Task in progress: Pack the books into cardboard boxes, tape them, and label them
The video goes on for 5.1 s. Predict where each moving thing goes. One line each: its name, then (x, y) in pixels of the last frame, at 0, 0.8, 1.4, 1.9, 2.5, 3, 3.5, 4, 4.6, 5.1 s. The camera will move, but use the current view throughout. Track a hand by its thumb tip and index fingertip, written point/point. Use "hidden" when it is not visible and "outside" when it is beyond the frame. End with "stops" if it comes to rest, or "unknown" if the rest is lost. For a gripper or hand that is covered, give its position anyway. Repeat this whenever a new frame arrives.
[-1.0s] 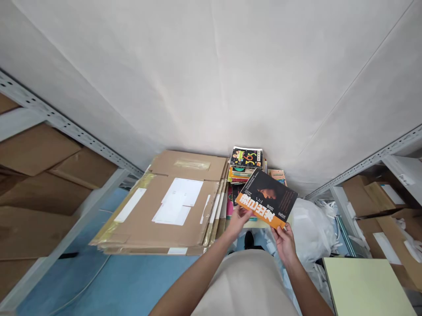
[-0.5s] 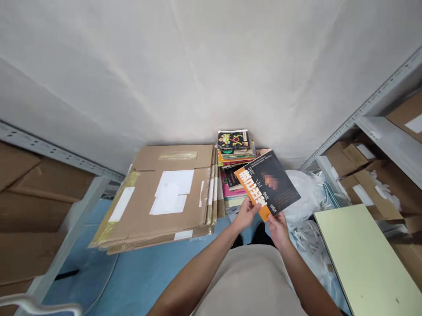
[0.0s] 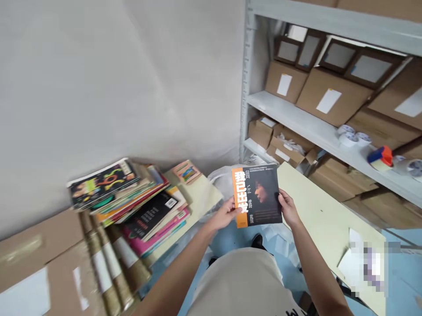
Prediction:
black and orange book: (257, 196) (301, 196) (305, 201) (305, 187) (312, 188) (313, 190) (317, 195) (319, 192) (318, 186) (326, 192)
left hand: (245, 211)/(247, 198) (292, 194)/(287, 195) (292, 185)/(292, 188) (298, 180)/(302, 190) (301, 184)/(296, 186) (301, 189)/(298, 191) (304, 191)/(300, 194) (321, 184)/(316, 182) (318, 171)/(311, 170) (321, 185)/(315, 179)
right hand: (278, 195)/(274, 189) (329, 193)/(322, 193) (349, 187)/(339, 183) (345, 178)/(341, 183) (349, 181)/(347, 181) (350, 177)/(347, 177) (354, 179)/(349, 175) (340, 172)/(335, 173) (344, 197)/(343, 188) (354, 205)/(350, 198)

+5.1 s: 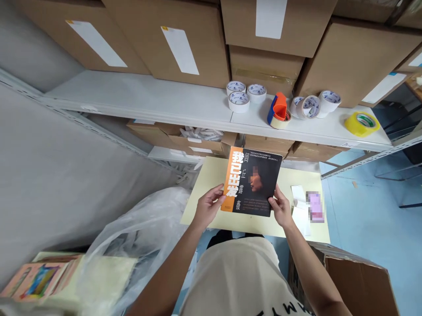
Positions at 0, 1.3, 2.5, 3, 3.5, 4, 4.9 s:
black and orange book: (251, 182) (218, 192) (215, 179) stops
orange and blue tape dispenser: (279, 111) (279, 111) (279, 111) (279, 111) (281, 110) (279, 185) (279, 195)
left hand: (226, 195)/(225, 183) (198, 199)/(201, 194) (196, 189)/(198, 185) (260, 125)/(259, 120) (275, 124)/(270, 118) (276, 196)/(271, 190) (277, 216)/(271, 202)
right hand: (269, 197)/(272, 179) (226, 204)/(229, 192) (238, 195)/(246, 184) (289, 123)/(300, 117) (285, 125)/(291, 113) (283, 199)/(287, 188) (284, 206)/(288, 201)

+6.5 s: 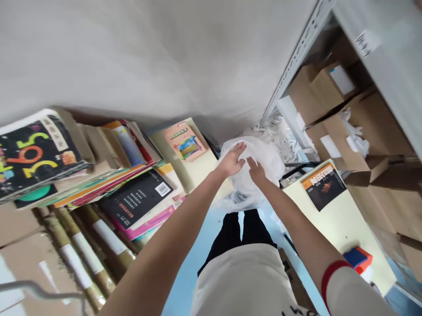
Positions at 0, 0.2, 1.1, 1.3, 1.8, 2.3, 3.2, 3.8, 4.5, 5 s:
black and orange book: (324, 186) (324, 186) (324, 186) (324, 186) (324, 186) (324, 186) (324, 186) (324, 186) (330, 181) (329, 232)
white foam wrapping sheet: hidden hidden (279, 188) (308, 198) (340, 205) (291, 193) (286, 203) (289, 198) stops
left hand: (242, 160)/(247, 145) (243, 161)/(247, 146) (259, 176)/(253, 151) (275, 169)/(273, 152) (356, 173)/(364, 161) (305, 221)/(312, 214) (289, 221)/(297, 199) (305, 198)/(305, 183) (325, 177)/(320, 175) (320, 228)/(318, 214)

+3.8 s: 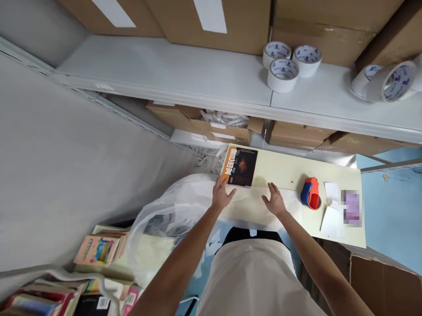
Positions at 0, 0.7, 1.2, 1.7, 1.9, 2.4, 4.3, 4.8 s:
black and orange book: (240, 167) (239, 159) (271, 195) (273, 204) (274, 203) (273, 205) (267, 196) (269, 202)
white foam wrapping sheet: (234, 202) (234, 202) (234, 202) (234, 202) (234, 202) (232, 200) (244, 185) (254, 193)
left hand: (235, 189)/(227, 178) (228, 162)/(230, 161) (256, 202)/(254, 190) (260, 211)/(260, 197) (264, 215)/(266, 201) (264, 216)/(266, 203) (256, 190)/(255, 188) (262, 195)/(264, 193)
right hand: (263, 195)/(267, 183) (248, 171)/(254, 165) (283, 205)/(282, 196) (287, 217)/(289, 206) (287, 216)/(300, 206) (285, 212)/(289, 208) (276, 208)/(277, 204) (266, 205)/(269, 196)

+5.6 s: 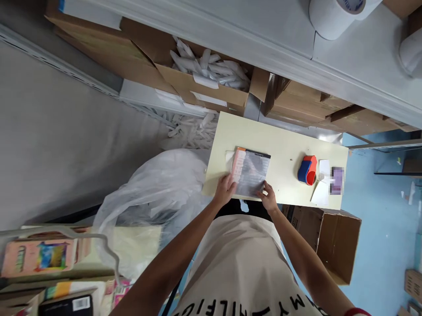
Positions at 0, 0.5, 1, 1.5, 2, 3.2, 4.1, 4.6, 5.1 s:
black and orange book: (250, 172) (241, 145) (241, 144) (242, 148) stops
white foam wrapping sheet: (248, 174) (240, 148) (240, 147) (242, 151) stops
left hand: (233, 183)/(230, 174) (229, 160)/(223, 150) (232, 165)/(225, 149) (240, 179)/(217, 156) (215, 295)/(205, 279) outside outside outside unknown
right hand: (257, 191)/(261, 181) (247, 167)/(252, 155) (246, 172)/(250, 156) (274, 174)/(283, 150) (276, 240)/(268, 228) outside outside outside outside/(248, 281)

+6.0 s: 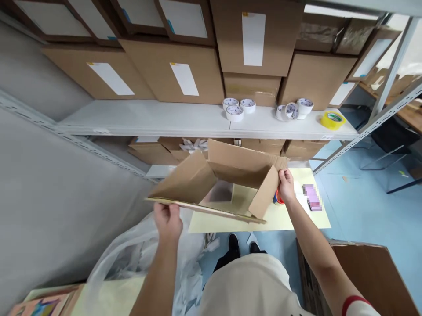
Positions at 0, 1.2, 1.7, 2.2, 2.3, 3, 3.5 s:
cardboard box with white labels: (221, 183) (237, 187) (240, 182) (236, 192) (236, 191) (234, 190) (232, 185)
right hand: (281, 171)/(279, 175) (276, 185)/(269, 176) (260, 171)/(272, 148) (267, 185)/(268, 172) (263, 179)/(263, 168) (257, 182)/(258, 168) (251, 173)/(253, 162)

